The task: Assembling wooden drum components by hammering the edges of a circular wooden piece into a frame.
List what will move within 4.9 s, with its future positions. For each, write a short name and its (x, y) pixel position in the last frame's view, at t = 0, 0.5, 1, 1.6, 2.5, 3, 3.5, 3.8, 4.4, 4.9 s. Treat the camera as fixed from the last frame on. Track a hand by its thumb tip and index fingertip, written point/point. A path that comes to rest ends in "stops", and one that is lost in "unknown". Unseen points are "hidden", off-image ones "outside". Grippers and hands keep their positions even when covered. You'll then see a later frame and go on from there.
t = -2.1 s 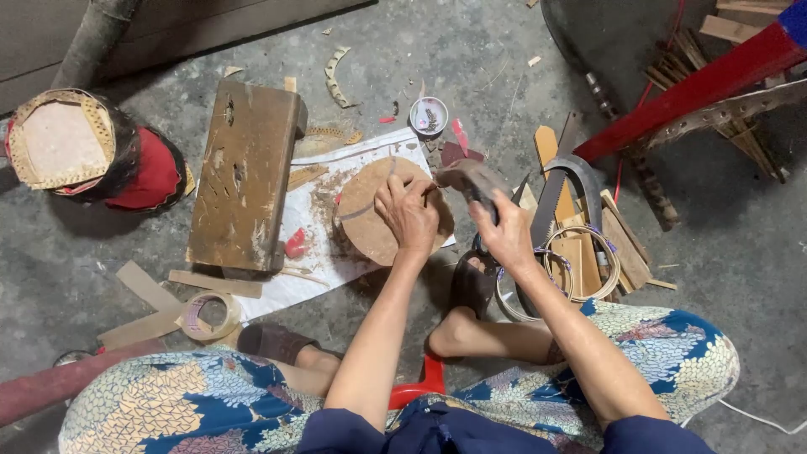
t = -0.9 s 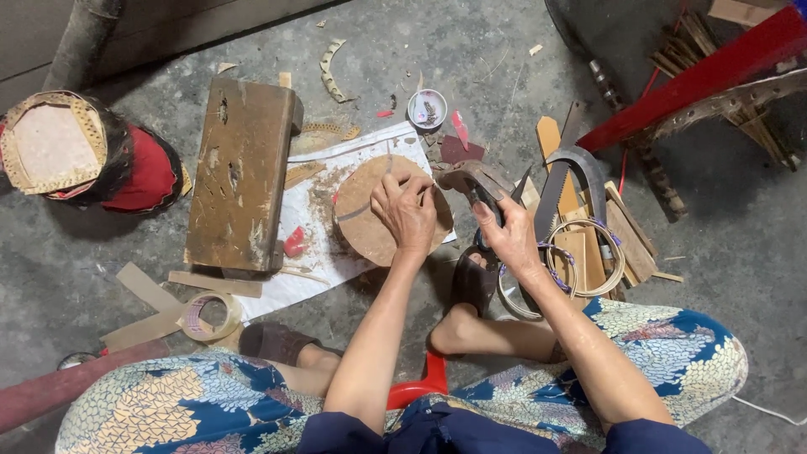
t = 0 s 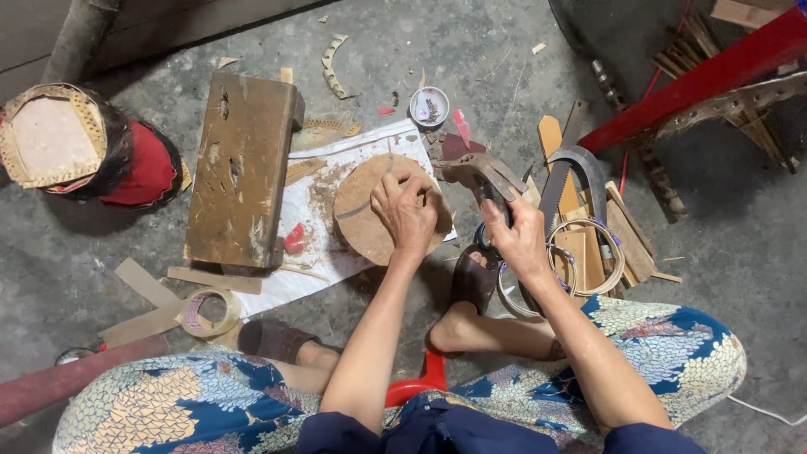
claw hammer with black handle: (497, 202) (500, 205) (495, 194) (498, 194) (492, 194) (481, 200) (480, 198) (480, 195) (495, 191) (509, 188)
left hand: (433, 194)/(427, 194) (434, 190)/(431, 191) (425, 189)/(420, 191) (431, 184)/(427, 185) (438, 185)/(437, 182) (429, 188)/(430, 183) (433, 184)/(433, 182) (432, 185)/(432, 183) (433, 185)/(433, 183) (435, 184)/(437, 178)
right hand: (484, 198)/(487, 220) (489, 201)/(495, 221) (486, 193)/(489, 217) (490, 195)/(491, 215) (486, 197)/(488, 214) (475, 200)/(481, 218) (476, 199)/(480, 219) (466, 197)/(473, 212) (486, 195)/(480, 217) (504, 184)/(496, 204)

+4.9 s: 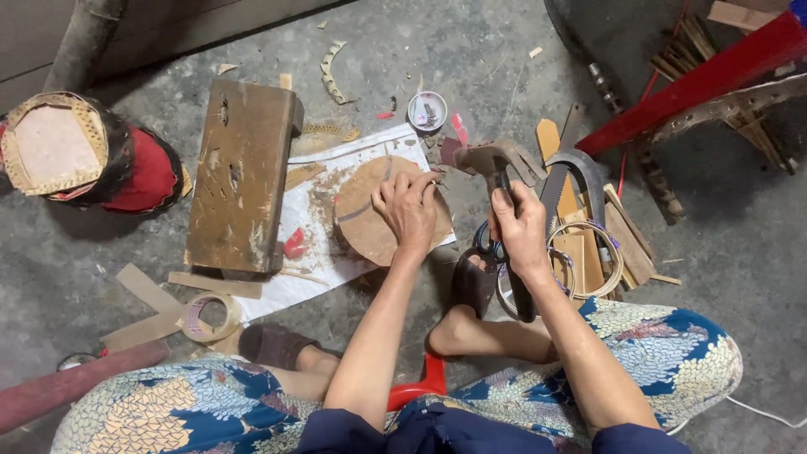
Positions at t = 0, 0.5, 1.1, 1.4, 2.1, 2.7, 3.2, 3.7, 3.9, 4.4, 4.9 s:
claw hammer with black handle: (504, 192) (499, 196) (476, 195) (474, 202) (474, 204) (498, 203) (469, 204) (490, 197) (498, 196) (500, 197) (490, 202)
left hand: (432, 188)/(434, 182) (432, 190)/(430, 189) (428, 193)/(427, 191) (428, 193)/(427, 193) (428, 194)/(427, 194) (434, 190)/(433, 188) (430, 190)/(425, 194) (426, 200)/(427, 182) (381, 202)/(378, 176) (375, 208)/(339, 195) (396, 204)/(398, 197)
right hand: (499, 188)/(492, 207) (491, 197)/(485, 214) (464, 199)/(471, 215) (463, 207)/(472, 217) (461, 208)/(468, 214) (491, 199)/(486, 225) (462, 204)/(472, 222) (486, 195)/(480, 225) (496, 192)/(487, 215) (495, 192)/(485, 208) (486, 197)/(476, 210)

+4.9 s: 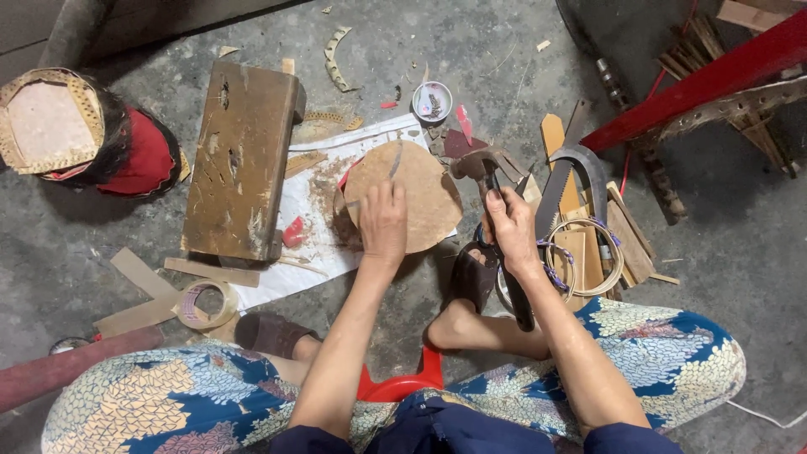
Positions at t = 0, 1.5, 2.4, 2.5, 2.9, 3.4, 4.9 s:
claw hammer with black handle: (496, 195) (490, 186) (508, 183) (502, 187) (495, 190) (484, 194) (494, 184)
left hand: (399, 196)/(401, 189) (442, 178)/(438, 175) (441, 179)/(438, 177) (441, 177)/(439, 176) (442, 177)/(441, 179) (441, 181)/(439, 181) (425, 195)/(437, 187)
right hand: (491, 190)/(480, 204) (487, 184)/(479, 209) (508, 181)/(500, 206) (499, 187)/(493, 211) (489, 188)/(490, 209) (474, 192)/(478, 204) (490, 184)/(484, 210)

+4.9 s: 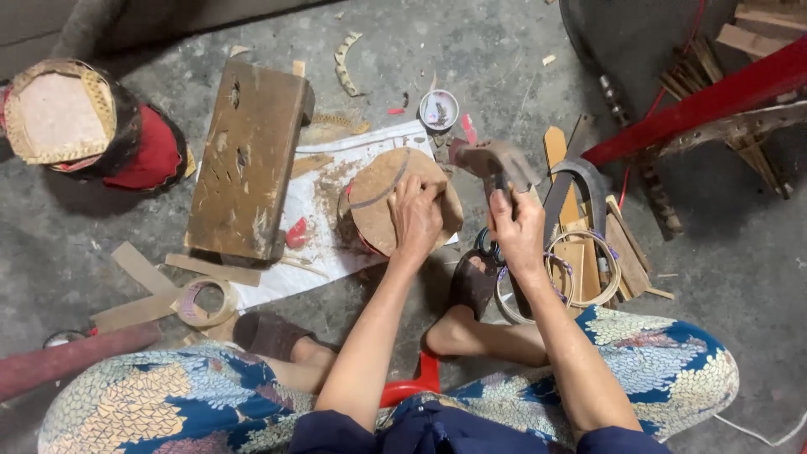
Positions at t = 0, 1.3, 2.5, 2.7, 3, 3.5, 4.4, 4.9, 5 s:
claw hammer with black handle: (502, 190) (483, 196) (472, 207) (495, 198) (489, 201) (503, 200) (503, 223) (484, 263) (484, 263)
red drum frame: (387, 226) (387, 226) (387, 226) (387, 226) (387, 226) (387, 226) (386, 224) (394, 216) (400, 210)
left hand: (431, 199)/(443, 192) (438, 201)/(438, 178) (433, 200)/(435, 174) (434, 200)/(436, 174) (436, 198)/(437, 171) (435, 200)/(434, 171) (354, 218)/(337, 200) (365, 211)/(349, 192) (371, 203)/(355, 184)
right hand: (497, 190)/(491, 215) (483, 199)/(477, 217) (471, 206)/(477, 219) (493, 194)/(487, 235) (492, 194)/(486, 215) (495, 193)/(487, 214) (493, 214)/(506, 216) (495, 184)/(510, 171) (464, 178)/(459, 169)

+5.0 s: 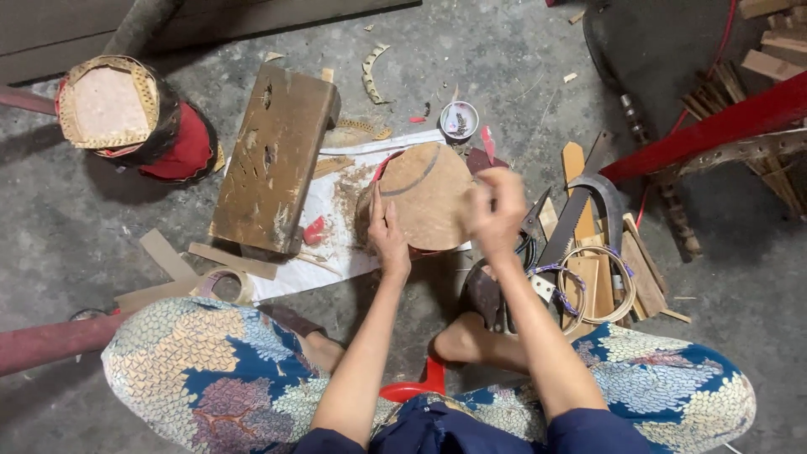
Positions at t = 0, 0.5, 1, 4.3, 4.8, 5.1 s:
left hand: (391, 202)/(376, 184) (390, 209)/(376, 182) (395, 213)/(388, 195) (388, 208)/(384, 204) stops
right hand: (483, 183)/(479, 173) (421, 223)/(423, 196) (422, 222)/(419, 201) unknown

